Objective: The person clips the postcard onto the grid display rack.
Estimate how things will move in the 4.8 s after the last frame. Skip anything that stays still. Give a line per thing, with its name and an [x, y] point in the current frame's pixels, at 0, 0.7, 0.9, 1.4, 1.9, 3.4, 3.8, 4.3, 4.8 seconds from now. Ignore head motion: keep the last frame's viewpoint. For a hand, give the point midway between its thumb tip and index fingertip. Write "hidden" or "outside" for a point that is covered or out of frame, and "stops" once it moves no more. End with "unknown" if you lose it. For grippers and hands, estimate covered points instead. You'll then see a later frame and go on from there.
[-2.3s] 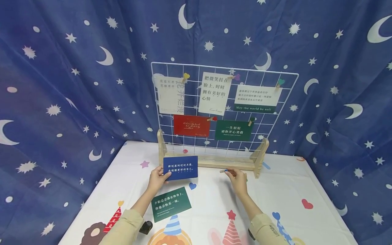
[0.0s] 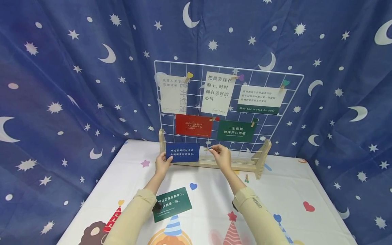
wooden clothespin with blue heart: [208, 149] [204, 144] [203, 143] [201, 141] stops
right hand: [210, 148] [205, 143] [204, 142] [203, 140] [203, 142] [201, 141] [201, 142] [204, 144] [205, 145]

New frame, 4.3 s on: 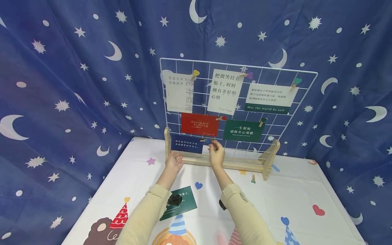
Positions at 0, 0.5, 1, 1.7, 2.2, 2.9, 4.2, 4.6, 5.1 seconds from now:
left hand: [174, 153] [177, 152] [178, 153] [178, 158] [173, 163] [173, 170] [164, 194] [163, 199] [165, 200]
right hand: [210, 143] [211, 144] [214, 147] [220, 153] [229, 159] [235, 172] [254, 188] [259, 190] [261, 190]

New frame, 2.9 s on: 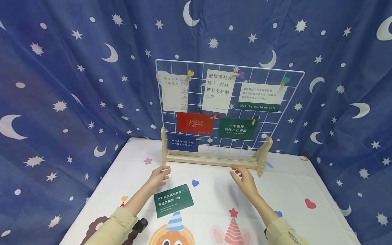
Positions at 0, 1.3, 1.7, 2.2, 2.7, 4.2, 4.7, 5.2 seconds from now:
left hand: [169, 169] [161, 192] [160, 197] [162, 198] [163, 201] [160, 200] [161, 199] [160, 194]
right hand: [230, 169] [248, 183] [253, 185] stops

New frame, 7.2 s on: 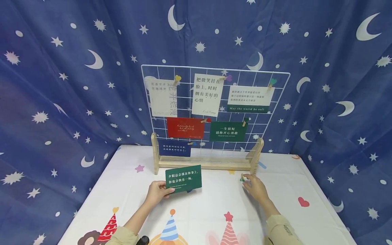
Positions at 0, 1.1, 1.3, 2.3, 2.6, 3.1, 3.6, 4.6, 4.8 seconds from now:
green postcard with white text: [183, 178] [191, 173] [194, 173] [201, 177] [202, 176] [204, 176] [206, 175] stops
left hand: [173, 189] [180, 182] [182, 182] [188, 184] [190, 184] [192, 184] [194, 183] [193, 179] [194, 179]

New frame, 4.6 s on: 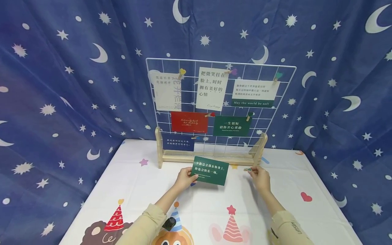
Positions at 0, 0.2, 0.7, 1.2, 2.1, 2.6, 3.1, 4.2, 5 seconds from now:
green postcard with white text: [209, 171] [210, 170] [214, 170] [219, 163] [222, 151] [224, 148] [222, 147] stops
wooden clothespin with green heart: [248, 169] [249, 169] [253, 168] [251, 162] [245, 146] [244, 141] [243, 140] stops
left hand: [197, 174] [198, 173] [202, 174] [206, 168] [209, 156] [211, 152] [209, 152] [209, 147] unknown
right hand: [249, 170] [250, 169] [253, 169] [252, 162] [247, 147] [247, 142] [245, 140] [242, 139] unknown

